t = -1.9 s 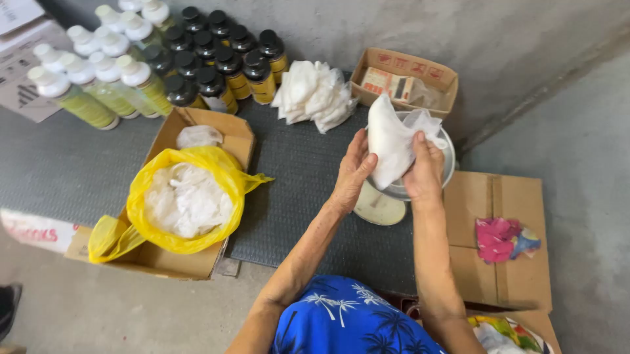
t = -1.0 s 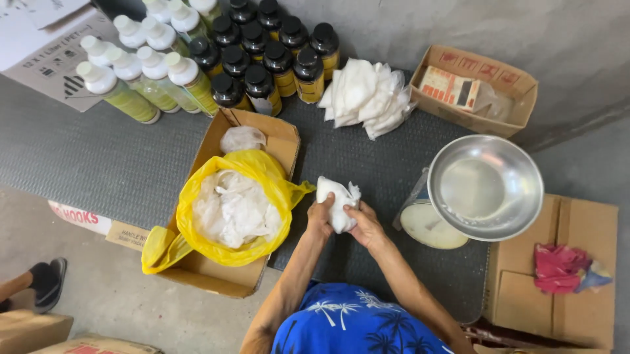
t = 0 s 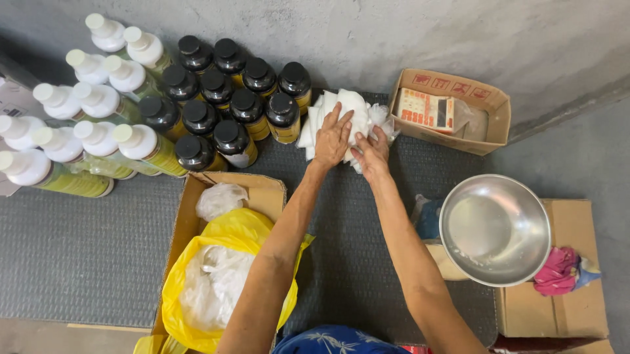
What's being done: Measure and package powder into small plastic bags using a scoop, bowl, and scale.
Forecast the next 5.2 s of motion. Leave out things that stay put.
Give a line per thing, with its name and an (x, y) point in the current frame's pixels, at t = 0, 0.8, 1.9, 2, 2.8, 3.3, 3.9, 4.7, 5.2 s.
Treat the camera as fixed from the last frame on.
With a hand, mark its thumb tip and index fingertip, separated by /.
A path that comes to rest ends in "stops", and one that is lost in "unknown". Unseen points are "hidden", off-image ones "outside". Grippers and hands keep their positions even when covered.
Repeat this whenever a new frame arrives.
small clear plastic bag: hidden hidden hidden hidden (211, 302) (202, 311) (182, 309) (202, 315) (194, 320)
left hand: (350, 122)/(351, 108) (323, 234)/(337, 223) (204, 322)/(176, 313) (204, 319)/(173, 309) (200, 337)/(203, 331) (169, 325)/(167, 316) (134, 307)/(136, 294) (208, 333)/(180, 315) (209, 342)/(192, 329)
right hand: (358, 133)/(373, 125) (368, 281)/(357, 233) (293, 317)/(284, 310) (265, 333)/(258, 326) (226, 307)/(220, 290) (243, 295)/(243, 286) (218, 315)/(210, 301) (215, 298)/(210, 284) (215, 300)/(206, 290)

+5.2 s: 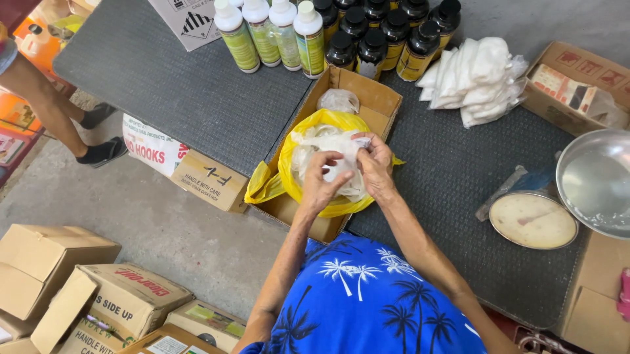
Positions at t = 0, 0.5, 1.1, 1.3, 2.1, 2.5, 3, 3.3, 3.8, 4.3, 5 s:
small clear plastic bag: (341, 155) (346, 151) (356, 145) (385, 148) (483, 210) (499, 232) (508, 237) (516, 233) (521, 233) (537, 248) outside
left hand: (350, 172)/(339, 159) (316, 151)/(318, 149) (322, 126)/(334, 123) (355, 130)/(356, 122) (485, 194)/(485, 177) (472, 230)/(467, 225) (483, 199)/(494, 204) (503, 209)/(500, 211) (507, 189)/(513, 196) (513, 239)/(529, 231) outside
right hand: (357, 150)/(356, 138) (379, 143)/(370, 134) (385, 154)/(385, 151) (414, 162)/(414, 158) (516, 209)/(507, 208) (551, 228)/(538, 222) (532, 254)/(531, 245) (567, 242)/(558, 239) (536, 250)/(533, 242) (581, 262)/(577, 254) outside

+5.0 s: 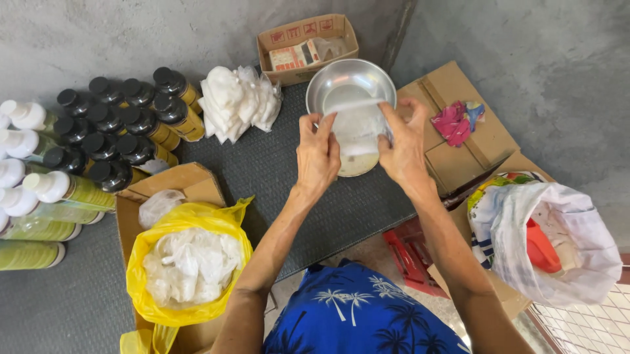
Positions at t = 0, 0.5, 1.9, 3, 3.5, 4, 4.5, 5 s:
small clear plastic bag: (356, 126) (352, 105) (356, 115) stops
red plastic scoop: (541, 248) (541, 248) (541, 248) (549, 228) (591, 267) (613, 284) (541, 252) (547, 258)
white sack of powder: (547, 241) (547, 241) (547, 241) (552, 245) (543, 244) (565, 257) (547, 254) (525, 246)
left hand: (330, 137)/(333, 114) (334, 111)/(334, 92) (478, 178)/(486, 165) (546, 214)/(533, 177) (540, 208)/(544, 197) (569, 223)/(581, 200) (622, 251)/outside (625, 256)/(628, 261)
right hand: (384, 138)/(382, 104) (370, 118)/(367, 84) (560, 258)/(574, 248) (560, 234)/(576, 229) (601, 279)/(610, 280) (618, 296)/(629, 295) (543, 272)/(552, 270) (550, 276)/(557, 272)

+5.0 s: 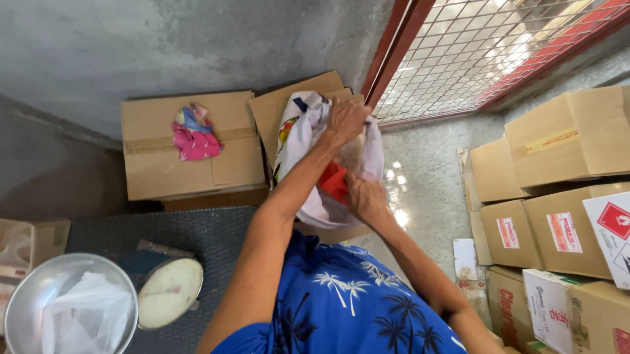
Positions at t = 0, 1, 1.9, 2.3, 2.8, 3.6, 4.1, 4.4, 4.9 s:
red plastic scoop: (335, 182) (348, 154) (330, 177) (343, 159) (325, 168) (341, 173) (345, 173) (349, 171) (343, 183)
white sack of powder: (333, 162) (336, 154) (328, 163) (341, 157) (343, 156) (329, 162) (333, 168) (337, 166) (349, 162)
left hand: (357, 123)/(362, 124) (301, 176)/(258, 156) (263, 167)/(270, 161) (282, 177)/(277, 166) (301, 180)/(295, 164) (283, 167)/(268, 152) (282, 175)/(267, 163) (285, 175)/(270, 165) (307, 169)/(292, 161)
right hand: (349, 189)/(349, 180) (361, 159)/(364, 155) (336, 182)/(341, 171) (357, 162)/(356, 159) (327, 172)/(332, 163) (352, 183)/(361, 174) (357, 182)/(363, 174) (362, 181)/(370, 174) (351, 191)/(359, 183)

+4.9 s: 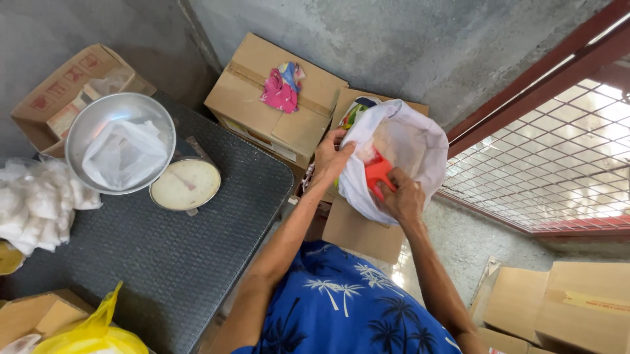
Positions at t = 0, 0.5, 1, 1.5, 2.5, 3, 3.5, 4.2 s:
small clear plastic bag: (124, 154) (124, 154) (124, 154) (124, 154) (107, 165) (111, 164) stops
red plastic scoop: (378, 171) (394, 171) (392, 163) (299, 143) (108, 167) (72, 164) (76, 152) (71, 160)
left hand: (354, 143)/(345, 132) (333, 130)/(326, 116) (325, 144)/(318, 138) (231, 168)/(238, 157) (63, 164)/(59, 161) (60, 156)/(68, 153) (67, 153)/(75, 148) (72, 158)/(78, 152)
right hand: (382, 181)/(392, 177) (400, 188)/(412, 184) (403, 176)/(416, 175) (317, 152)/(326, 145) (124, 167)/(125, 150) (88, 159)/(72, 153) (101, 148)/(80, 147) (94, 155)/(80, 152)

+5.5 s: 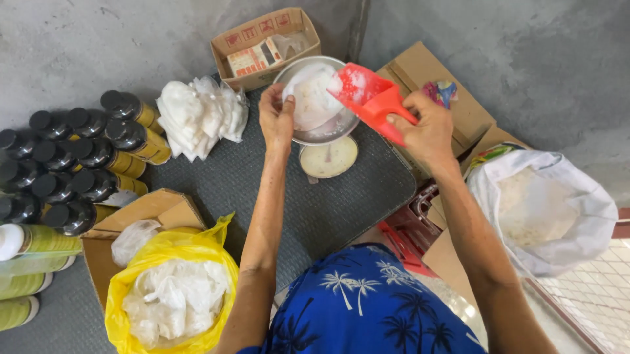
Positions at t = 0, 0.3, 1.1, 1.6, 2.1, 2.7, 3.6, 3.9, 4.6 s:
red plastic scoop: (372, 100) (440, 116) (558, 229) (548, 219) (532, 212) (526, 199) (571, 213) (573, 212) (613, 226)
white sack of powder: (539, 209) (539, 209) (539, 209) (534, 202) (529, 207) (519, 207) (531, 205) (565, 210) (552, 211)
left hand: (291, 98)/(281, 86) (299, 102)/(286, 87) (485, 199)/(471, 182) (487, 214)/(464, 190) (472, 170)/(475, 172) (477, 192)/(464, 193) (461, 172)/(460, 169) (533, 189)/(526, 160) (505, 186)/(512, 164)
right hand: (390, 118)/(403, 109) (461, 138)/(473, 134) (568, 234)/(580, 225) (558, 233)/(569, 224) (538, 221)/(547, 212) (526, 213)/(536, 207) (580, 234)/(596, 234) (575, 229)/(590, 229) (622, 253)/outside

